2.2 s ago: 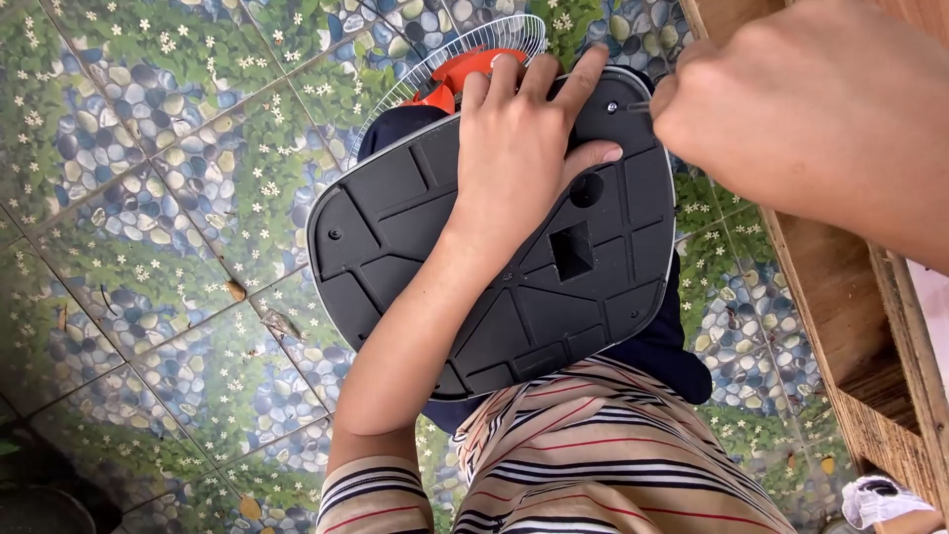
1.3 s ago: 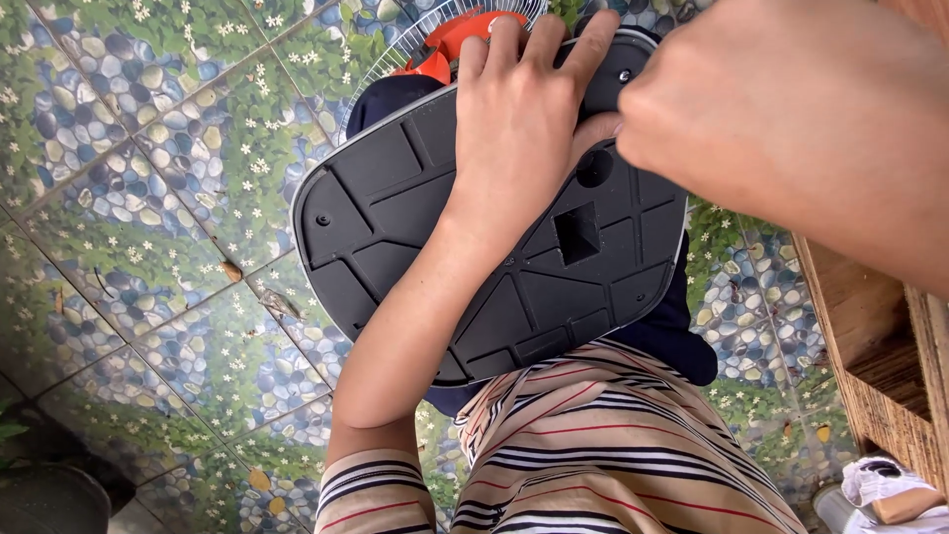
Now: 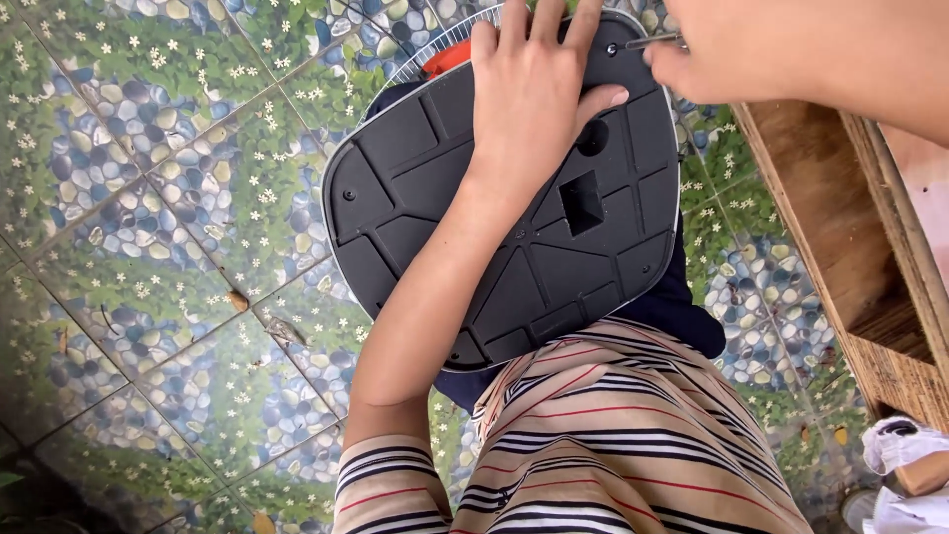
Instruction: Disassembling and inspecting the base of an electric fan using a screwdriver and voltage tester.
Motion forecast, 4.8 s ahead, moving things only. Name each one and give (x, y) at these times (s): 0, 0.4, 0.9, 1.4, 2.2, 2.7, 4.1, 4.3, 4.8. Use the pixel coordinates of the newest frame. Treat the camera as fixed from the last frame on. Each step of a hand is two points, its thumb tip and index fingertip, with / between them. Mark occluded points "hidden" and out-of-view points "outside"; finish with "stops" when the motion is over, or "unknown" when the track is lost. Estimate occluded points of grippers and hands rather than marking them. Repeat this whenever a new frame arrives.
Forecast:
clear tester screwdriver: (655, 42) (663, 45) (675, 52) (663, 50) (687, 46) (657, 64) (655, 69) (658, 58) (658, 47)
left hand: (626, 88)/outside (643, 36)/(636, 34) (649, 36)/(634, 43) (643, 35)/(632, 46) (659, 33)/(631, 44) (644, 59)/(626, 38) (633, 43)/(622, 42) (659, 43)/(620, 46) (639, 26)/(622, 42)
right hand: (645, 57)/(683, 24) (776, 72)/(805, 24) (700, 91)/(713, 29) (663, 106)/(738, 67) (695, 56)/(758, 72) (676, 88)/(751, 78) (766, 47)/(770, 107) (663, 73)/(756, 86) (736, 19)/(742, 29)

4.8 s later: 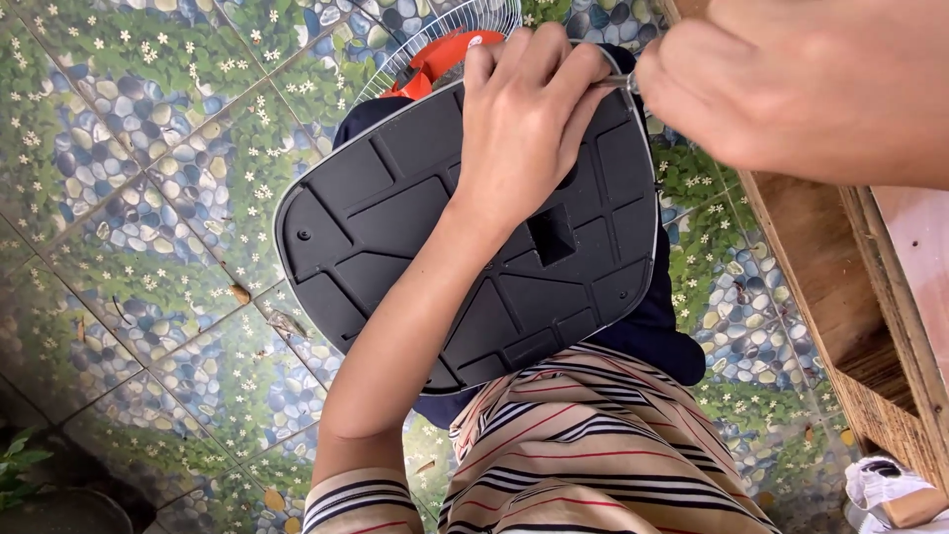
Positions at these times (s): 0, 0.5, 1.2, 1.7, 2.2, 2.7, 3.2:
clear tester screwdriver: (630, 83) (651, 69) (627, 68) (622, 89) (649, 79) (658, 83) (638, 76)
left hand: (605, 64)/(588, 79) (615, 71)/(587, 84) (615, 70)/(587, 79) (611, 85)/(585, 79) (613, 76)/(587, 84) (628, 94)/(590, 66) (622, 81)/(585, 8)
right hand: (716, 56)/(724, 67) (669, 41)/(764, 105) (652, 49)/(719, 77) (745, 60)/(746, 114) (712, 46)/(766, 52) (669, 97)/(779, 92) (652, 83)/(702, 82)

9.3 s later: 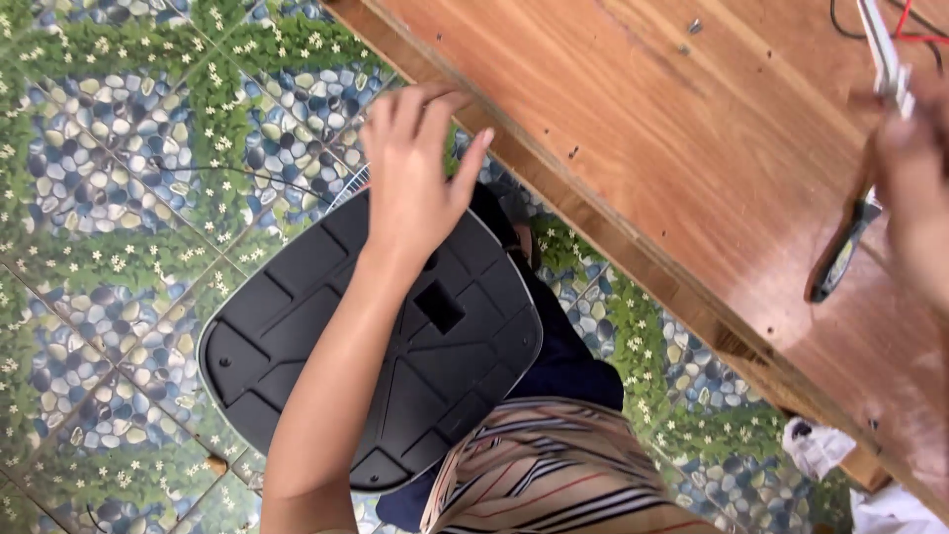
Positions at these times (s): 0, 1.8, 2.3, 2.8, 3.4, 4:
black fan base: (371, 334) (371, 334) (414, 298) (424, 291) (431, 290) (442, 283)
clear tester screwdriver: hidden (794, 273) (662, 252) (466, 310) (464, 304) (456, 298)
left hand: (487, 127)/(463, 99) (514, 213)/(516, 212) (199, 362)/(206, 358) (201, 360)/(202, 354) (211, 345)/(211, 342) (235, 336)/(230, 329)
right hand: (883, 148)/(852, 130) (794, 290)/(782, 275) (681, 276)/(661, 256) (478, 323)/(465, 307) (476, 317)/(463, 302) (469, 310)/(455, 296)

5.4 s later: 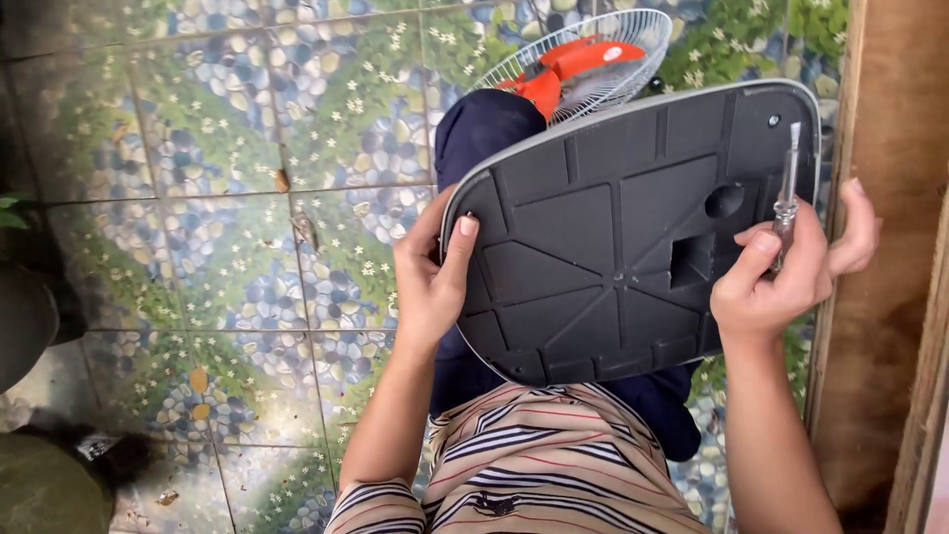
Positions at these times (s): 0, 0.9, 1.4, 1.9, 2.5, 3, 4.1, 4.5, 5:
black fan base: (626, 237) (588, 216) (583, 216) (578, 223) (609, 235) (631, 234) (611, 248) (609, 241) (605, 230)
clear tester screwdriver: (786, 205) (594, 255) (555, 244) (512, 250) (546, 242) (581, 245) (581, 262) (578, 248) (597, 244)
small silver screw: (469, 215) (479, 199) (478, 199) (467, 204) (494, 209) (522, 205) (539, 215) (536, 216) (542, 210)
left hand: (466, 220)/(469, 188) (488, 214)/(464, 161) (479, 219)/(471, 174) (478, 224)/(471, 181) (503, 231)/(495, 184) (528, 227)/(517, 179) (518, 215)/(530, 204) (516, 214)/(529, 203) (521, 207)/(522, 204)
right hand: (769, 233)/(778, 204) (614, 278)/(618, 251) (572, 260)/(573, 241) (563, 263)/(551, 265) (571, 245)/(608, 290) (612, 249)/(633, 270) (620, 289)/(618, 286) (605, 282)/(620, 257) (623, 282)/(636, 250)

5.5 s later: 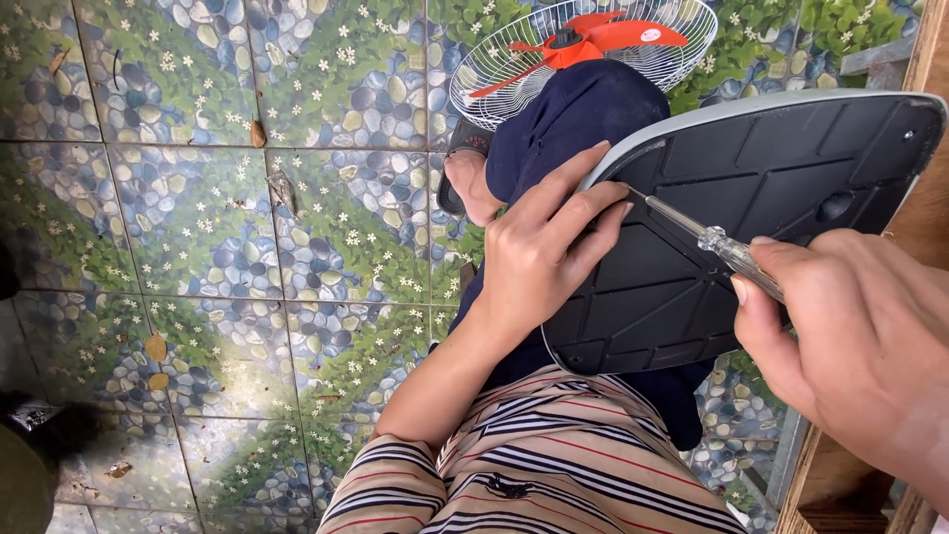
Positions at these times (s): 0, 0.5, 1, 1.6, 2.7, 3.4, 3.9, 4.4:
clear tester screwdriver: (712, 239) (713, 240) (706, 236) (703, 234) (692, 247) (690, 236) (692, 239) (691, 247)
right hand: (747, 281)/(769, 252) (750, 278)/(777, 242) (742, 272)/(761, 240) (735, 266)/(780, 247) (710, 287)/(745, 259) (705, 282)/(736, 263) (696, 284)/(761, 259) (692, 287)/(745, 268)

